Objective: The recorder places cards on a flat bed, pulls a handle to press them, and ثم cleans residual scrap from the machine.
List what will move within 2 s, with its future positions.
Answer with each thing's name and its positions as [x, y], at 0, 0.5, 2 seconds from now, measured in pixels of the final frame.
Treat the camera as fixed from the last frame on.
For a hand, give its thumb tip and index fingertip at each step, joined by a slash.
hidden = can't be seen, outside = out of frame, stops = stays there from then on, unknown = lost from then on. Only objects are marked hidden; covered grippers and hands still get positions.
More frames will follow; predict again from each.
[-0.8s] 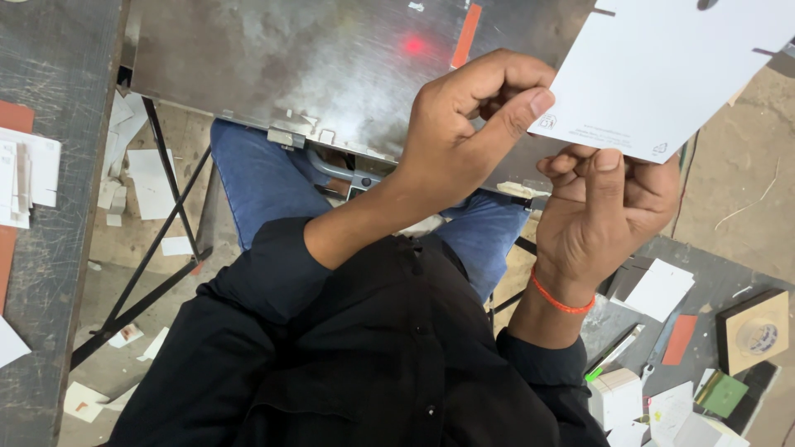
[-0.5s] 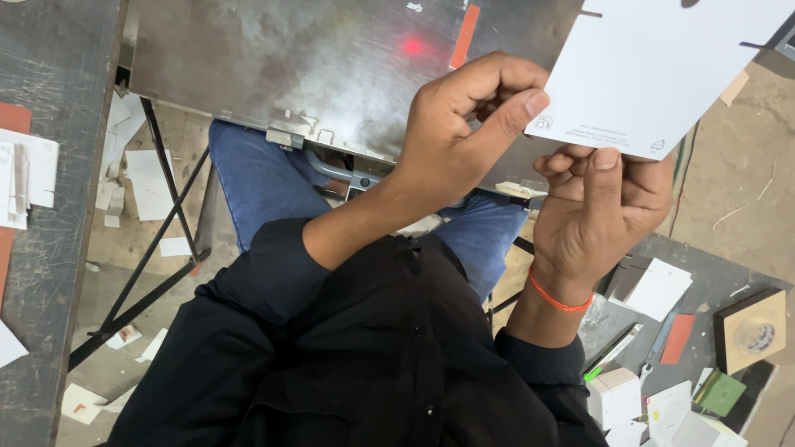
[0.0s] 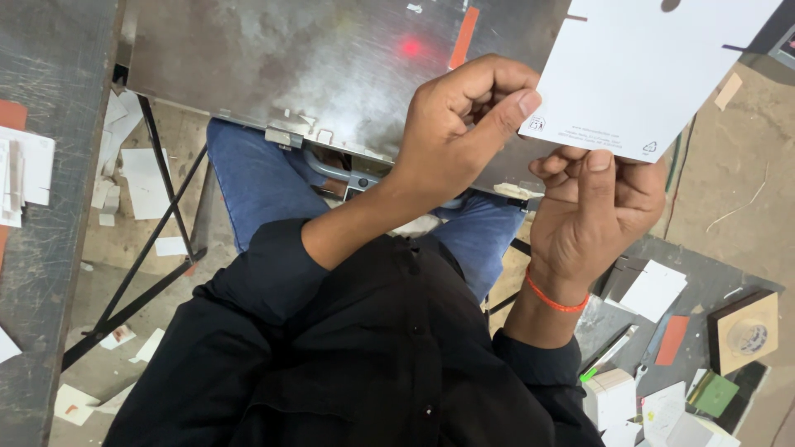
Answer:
white die-cut card: [640, 57] [635, 64] [573, 86]
left hand: [532, 101]/[538, 101] [526, 114]/[525, 114] [514, 162]/[505, 153]

